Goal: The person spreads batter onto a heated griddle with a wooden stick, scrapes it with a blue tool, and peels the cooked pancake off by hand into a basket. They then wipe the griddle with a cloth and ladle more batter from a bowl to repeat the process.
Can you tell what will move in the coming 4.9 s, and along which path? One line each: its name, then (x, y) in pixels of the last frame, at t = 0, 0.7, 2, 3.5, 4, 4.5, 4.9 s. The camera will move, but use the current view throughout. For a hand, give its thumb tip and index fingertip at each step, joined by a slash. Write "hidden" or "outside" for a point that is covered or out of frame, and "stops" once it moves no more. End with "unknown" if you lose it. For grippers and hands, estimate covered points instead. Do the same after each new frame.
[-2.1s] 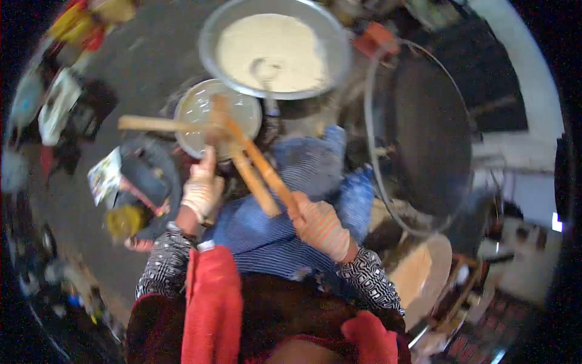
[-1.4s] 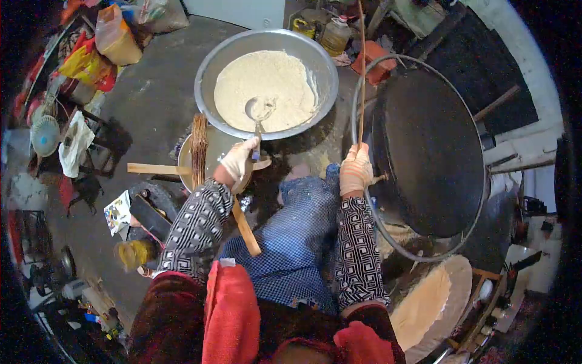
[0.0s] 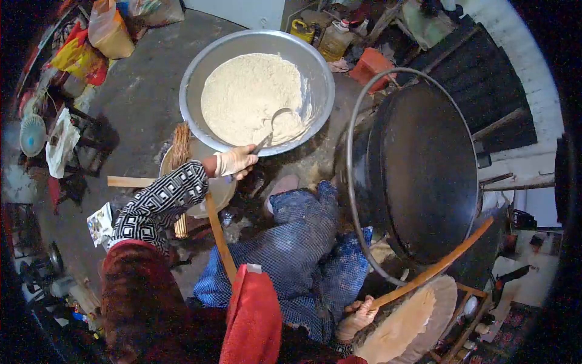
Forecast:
long wooden spreading stick: (436, 268) (425, 255) (459, 249) (427, 230) (430, 229) (426, 226) (435, 229)
metal ladle with blue handle: (266, 139) (249, 160) (412, 227) (225, 148) stops
left hand: (255, 163)/(260, 157) (222, 183)/(225, 182) (371, 225)/(396, 227) (368, 274)/(377, 259) (371, 277)/(377, 260) (373, 283)/(380, 262) (373, 278)/(373, 253)
right hand: (371, 300)/(368, 297) (356, 301)/(353, 295) (408, 269)/(405, 269) (407, 273)/(406, 279) (408, 274)/(407, 280) (407, 274)/(409, 276) (415, 273)/(413, 277)

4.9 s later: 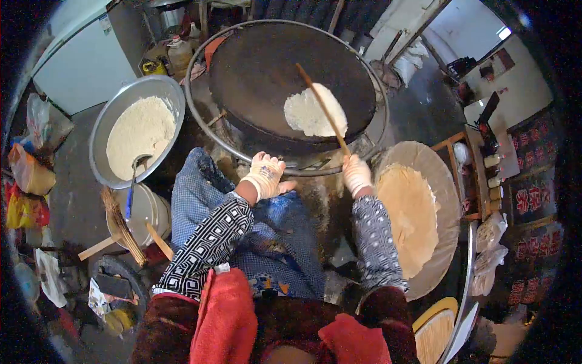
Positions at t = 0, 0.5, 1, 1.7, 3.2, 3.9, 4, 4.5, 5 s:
long wooden spreading stick: (324, 109) (296, 116) (319, 102) (303, 108) (320, 107) (311, 107) (325, 104) (321, 116) (302, 102)
round rotating griddle with ring rail: (292, 82) (286, 88) (287, 87) (283, 87) (280, 79) (287, 83) (288, 81) (301, 82) (293, 80)
left hand: (294, 186)/(278, 168) (288, 181)/(274, 167) (297, 187)/(281, 170) (298, 188)/(287, 172) (285, 180)/(271, 172) (302, 189)/(293, 171) (300, 188)/(289, 173) (271, 180)/(261, 166) (289, 188)/(281, 165)
right hand: (344, 156)/(349, 162) (326, 163)/(333, 167) (337, 148)/(342, 153) (332, 155)/(341, 161) (344, 145)/(351, 151) (334, 158)/(340, 163) (341, 150)/(345, 154) (333, 155)/(336, 158) (325, 152)/(329, 159)

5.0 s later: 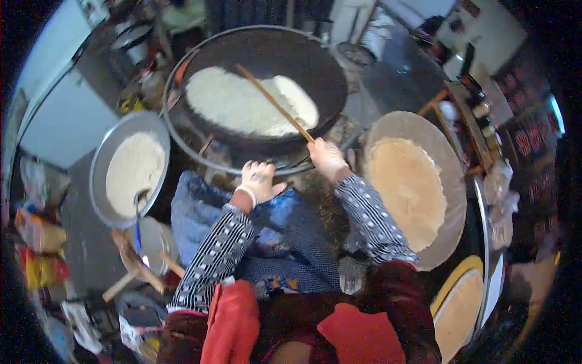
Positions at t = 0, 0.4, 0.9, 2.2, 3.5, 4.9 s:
long wooden spreading stick: (276, 104) (287, 111) (301, 99) (302, 101) (296, 98) (278, 117)
round rotating griddle with ring rail: (264, 85) (262, 93) (262, 92) (256, 93) (268, 84) (253, 98)
left hand: (284, 188)/(272, 167) (279, 182)/(262, 172) (263, 176)/(247, 170) (259, 176)/(246, 173) (252, 172)/(246, 162) (289, 185)/(276, 174)
right hand: (311, 145)/(317, 150) (323, 139)/(330, 143) (324, 135)/(329, 140) (328, 138)/(336, 142) (323, 140)/(330, 143) (322, 151)/(329, 154)

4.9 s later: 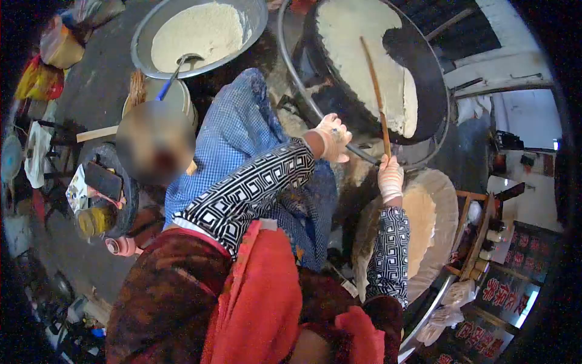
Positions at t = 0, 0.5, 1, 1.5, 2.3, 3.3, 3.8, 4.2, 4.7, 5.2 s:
long wooden spreading stick: (377, 96) (410, 101) (381, 98) (411, 105) (396, 98) (389, 95) (410, 112) (403, 103) (410, 110) (384, 100)
round rotating griddle with ring rail: (380, 66) (384, 65) (380, 63) (386, 63) (385, 60) (401, 64) (401, 73) (393, 66) (383, 65) (386, 63)
left hand: (346, 157)/(340, 138) (340, 152)/(332, 133) (337, 147)/(325, 129) (342, 157)/(335, 136) (346, 157)/(341, 138) (343, 141)/(331, 124) (324, 115)/(316, 101) (345, 154)/(342, 133) (341, 141)/(328, 124) (348, 153)/(350, 130)
right hand: (387, 154)/(389, 161) (405, 146)/(407, 154) (390, 158)/(393, 165) (406, 152)/(409, 159) (398, 155)/(401, 163) (393, 157)/(393, 157) (399, 154)/(397, 159) (397, 150)/(397, 158) (405, 154)/(407, 161) (391, 159)/(393, 166)

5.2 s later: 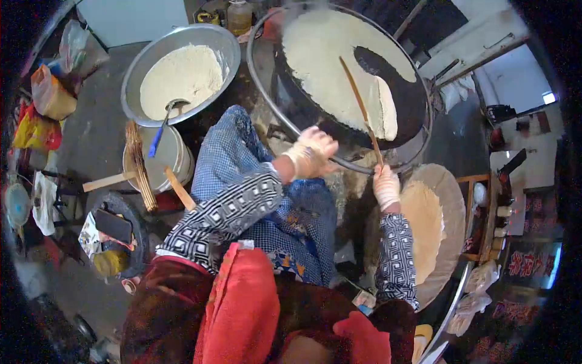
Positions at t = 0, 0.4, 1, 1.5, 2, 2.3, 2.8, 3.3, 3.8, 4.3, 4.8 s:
long wooden spreading stick: (362, 109) (389, 114) (377, 114) (389, 111) (388, 112) (386, 118) (387, 118) (386, 114) (368, 108) (382, 113) (378, 117)
round rotating griddle with ring rail: (353, 75) (354, 75) (349, 74) (353, 75) (351, 75) (353, 75) (374, 83) (367, 78) (367, 75) stops
left hand: (334, 168)/(332, 147) (330, 167)/(319, 151) (334, 177)/(322, 160) (328, 168)/(317, 151) (314, 147)/(299, 138) (336, 172)/(323, 159) (316, 157)/(307, 141) (331, 169)/(321, 149) (317, 155)/(306, 140) (329, 157)/(314, 146) (309, 133)/(296, 123)
right hand: (380, 165)/(384, 171) (391, 157)/(394, 162) (383, 163)/(387, 170) (391, 155)/(395, 161) (389, 161)/(392, 169) (388, 161)/(391, 167) (384, 155)/(383, 159) (387, 157)/(385, 163) (377, 161)/(379, 168) (382, 154)/(384, 162) (378, 159)/(380, 165)

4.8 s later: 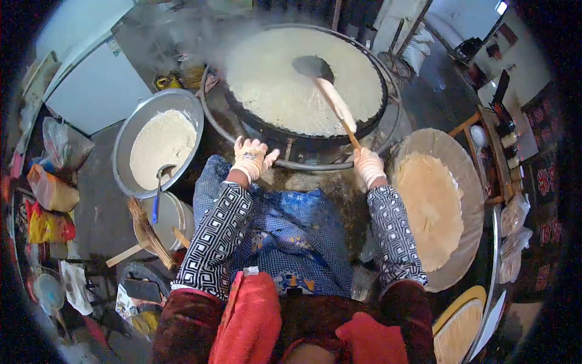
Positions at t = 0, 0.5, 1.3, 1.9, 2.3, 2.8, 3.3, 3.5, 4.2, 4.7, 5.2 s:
long wooden spreading stick: (337, 112) (313, 112) (309, 127) (329, 109) (321, 108) (327, 99) (325, 100) (317, 117) (325, 107) (316, 83) (339, 97)
round rotating griddle with ring rail: (305, 82) (300, 83) (296, 84) (289, 88) (281, 88) (282, 81) (289, 79) (295, 85) (304, 82) stops
left hand: (278, 155)/(265, 151) (309, 175)/(295, 162) (286, 181)/(276, 159) (250, 164)/(243, 145) (252, 161)/(249, 145) (256, 168)/(255, 152) (264, 164)/(261, 146) (259, 165)/(255, 149) (255, 166)/(254, 156) (217, 139)/(217, 136) (222, 136)/(221, 137)
right hand: (353, 151)/(359, 156) (342, 156)/(349, 161) (345, 176)/(353, 175) (354, 148)/(362, 151) (348, 147)/(357, 151) (352, 139)/(361, 143) (353, 141)/(360, 145) (345, 147)/(352, 148) (360, 149)/(366, 149) (338, 126)/(343, 126) (346, 141)/(346, 134)

